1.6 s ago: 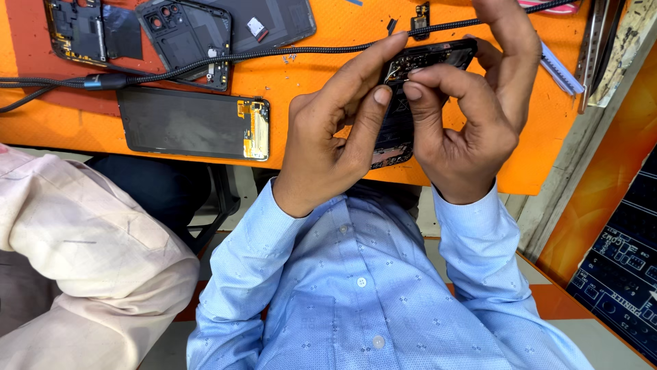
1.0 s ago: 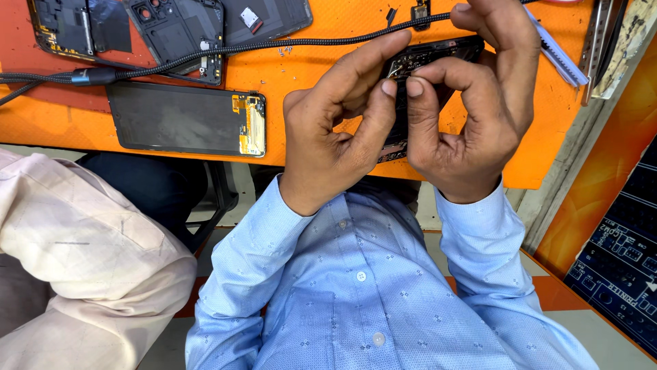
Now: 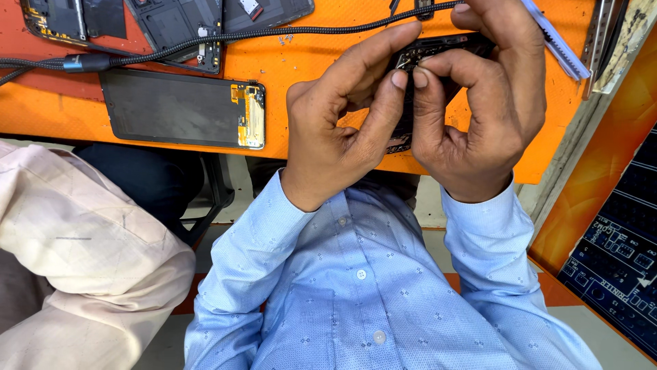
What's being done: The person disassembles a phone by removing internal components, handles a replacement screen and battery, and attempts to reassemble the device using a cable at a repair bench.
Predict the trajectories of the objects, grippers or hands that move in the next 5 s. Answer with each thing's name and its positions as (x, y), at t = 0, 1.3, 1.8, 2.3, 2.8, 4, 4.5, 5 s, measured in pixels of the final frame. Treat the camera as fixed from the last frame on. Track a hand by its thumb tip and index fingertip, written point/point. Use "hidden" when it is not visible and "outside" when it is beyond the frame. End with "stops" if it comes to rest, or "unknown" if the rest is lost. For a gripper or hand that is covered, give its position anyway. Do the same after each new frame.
black smartphone with open back and printed screen film: (421, 87) (426, 89) (426, 88) (433, 91) (434, 94) (429, 86) (422, 91) (436, 83)
left hand: (402, 75)/(400, 36) (415, 72)/(407, 37) (416, 72)/(411, 38) (425, 78)/(422, 43) (427, 77)/(425, 45) (429, 84)/(425, 53) (425, 87)/(419, 59) (423, 78)/(422, 42)
right hand: (415, 58)/(435, 60) (438, 51)/(462, 38) (444, 50)/(460, 44) (447, 57)/(474, 54) (450, 54)/(475, 51) (457, 71)/(475, 57) (450, 70)/(476, 53) (456, 69)/(503, 37)

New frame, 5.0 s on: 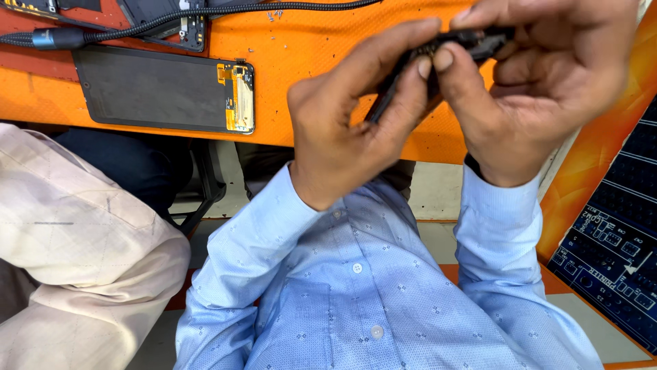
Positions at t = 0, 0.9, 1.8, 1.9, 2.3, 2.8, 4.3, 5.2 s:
black smartphone with open back and printed screen film: (433, 72) (442, 115) (445, 106) (444, 105) (460, 70) (397, 76) (379, 26) (354, 41)
left hand: (420, 67)/(417, 28) (401, 76)/(414, 13) (415, 88)/(418, 56) (415, 84)/(417, 56) (425, 117)/(426, 67) (427, 145)/(426, 11) (411, 38)/outside (377, 42)/(391, 18)
right hand: (454, 58)/(502, 22) (466, 77)/(478, 45) (458, 97)/(490, 66) (455, 98)/(489, 68) (514, 46)/(531, 31) (431, 135)/(445, 83) (513, 62)/(501, 67) (426, 76)/(426, 74)

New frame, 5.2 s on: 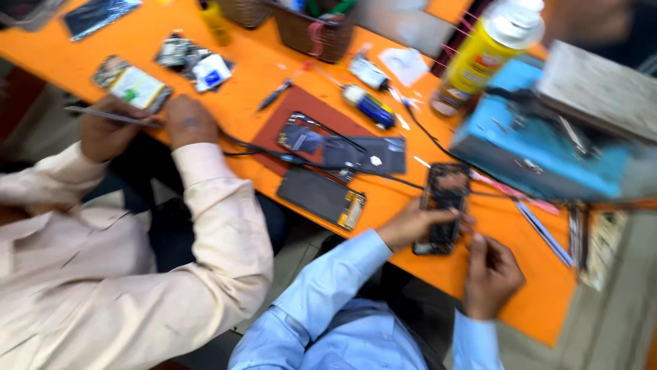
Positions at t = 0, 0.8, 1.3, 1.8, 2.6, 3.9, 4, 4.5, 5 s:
black smartphone with open back and printed screen film: (441, 209) (435, 208) (436, 212) (450, 210) (431, 195) (444, 200) (446, 200) (452, 204) (458, 208)
left hand: (454, 212)/(463, 205) (446, 215)/(458, 208) (450, 218)/(460, 212) (464, 220)/(475, 213) (441, 199)/(452, 195) (454, 207)/(464, 201) (457, 208)/(465, 202) (463, 215)/(472, 209) (470, 220)/(480, 212)
right hand: (479, 239)/(480, 240) (428, 237)/(434, 237) (519, 250)/(527, 254) outside outside outside outside outside outside

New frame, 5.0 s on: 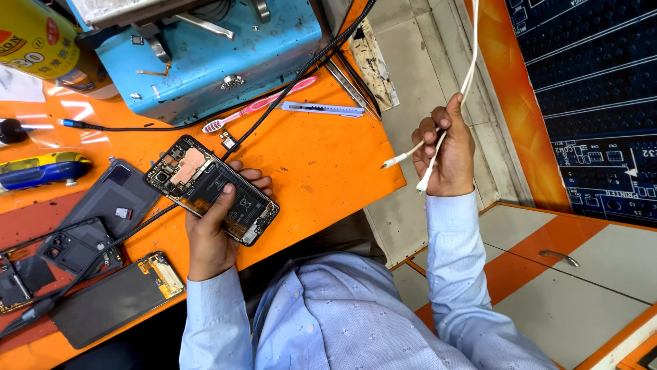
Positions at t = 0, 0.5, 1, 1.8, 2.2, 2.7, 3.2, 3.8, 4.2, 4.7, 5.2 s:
black smartphone with open back and printed screen film: (212, 190) (214, 193) (213, 203) (266, 164) (274, 165) (281, 156) (272, 152) (271, 150) (267, 151) (249, 180) (239, 194)
white charging cable: (459, 105) (460, 103) (413, 2) hidden hidden hidden hidden hidden hidden hidden hidden
left hand: (232, 188)/(237, 165) (234, 190)/(239, 167) (228, 198)/(236, 175) (249, 212)/(218, 184) (252, 219)/(243, 203) (262, 227)/(250, 207) (263, 223)/(254, 205) (259, 223)/(252, 206) (131, 268)/(97, 267) (247, 236)/(245, 205) (228, 207)/(245, 193)
right hand: (463, 97)/(447, 126) (466, 97)/(449, 127) (457, 117)/(476, 106) (296, 189)/(303, 184) (299, 183)/(301, 168) (304, 173)/(304, 150) (293, 182)/(297, 150) (290, 183)/(288, 149) (276, 196)/(274, 168) (289, 208)/(278, 184) (285, 189)/(289, 186)

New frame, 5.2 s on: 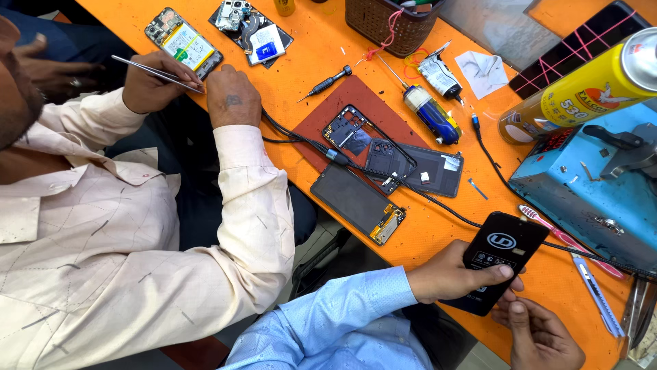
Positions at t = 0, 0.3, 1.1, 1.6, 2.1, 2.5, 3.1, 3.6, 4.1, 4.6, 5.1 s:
black smartphone with open back and printed screen film: (495, 263) (504, 270) (527, 294) (519, 290) (507, 269) (469, 267) (430, 269) (438, 270) (398, 232) (356, 214) (387, 212)
black braided multi-head charging cable: (436, 202) (436, 202) (436, 202) (436, 202) (436, 202) (436, 202) (441, 201) (492, 242) (538, 282) (527, 271) (587, 336)
left hand: (506, 271)/(512, 275) (517, 275)/(524, 274) (511, 286)/(515, 280) (510, 283)/(517, 279) (492, 233)/(525, 262) (455, 223)/(502, 257) (408, 222)/(461, 250) (426, 226)/(464, 263) (363, 193)/(425, 212) (320, 177)/(379, 186) (354, 178)/(407, 190)
right hand: (516, 304)/(512, 302) (488, 307)/(493, 297) (529, 314)/(532, 302) (523, 316)/(526, 299) (486, 289)/(504, 269) (532, 263)/(544, 249) (452, 213)/(461, 196) (521, 264)/(523, 262) (598, 336)/(610, 320) (436, 217)/(430, 199) (589, 337)/(583, 309)

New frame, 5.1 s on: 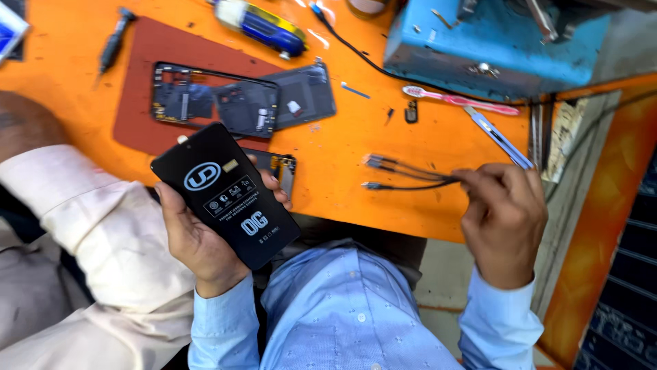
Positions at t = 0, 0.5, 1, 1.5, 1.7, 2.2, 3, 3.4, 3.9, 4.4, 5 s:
black smartphone with open back and printed screen film: (226, 195) (268, 195) (318, 178) (360, 136) (365, 140) (358, 135) (378, 152) (403, 139) (402, 114) stops
black braided multi-head charging cable: (483, 183) (496, 198) (492, 196) (484, 224) (487, 230) (485, 233) (504, 241) (510, 237) (499, 228) (501, 214) (492, 215)
left hand: (154, 185)/(235, 157) (210, 175)/(287, 162) (264, 149)/(343, 146) (305, 106)/(374, 94) (306, 110)/(378, 97) (289, 119)/(374, 99) (321, 122)/(410, 129) (383, 115)/(393, 115) (392, 89)/(395, 90) (385, 85)/(387, 85) (384, 85)/(388, 81)
right hand: (476, 191)/(461, 170) (435, 180)/(438, 172) (415, 171)/(423, 165) (408, 215)/(422, 204) (410, 215)/(423, 209) (405, 214)/(415, 208) (414, 211)/(410, 192) (431, 197)/(433, 177) (420, 165)/(421, 146) stops

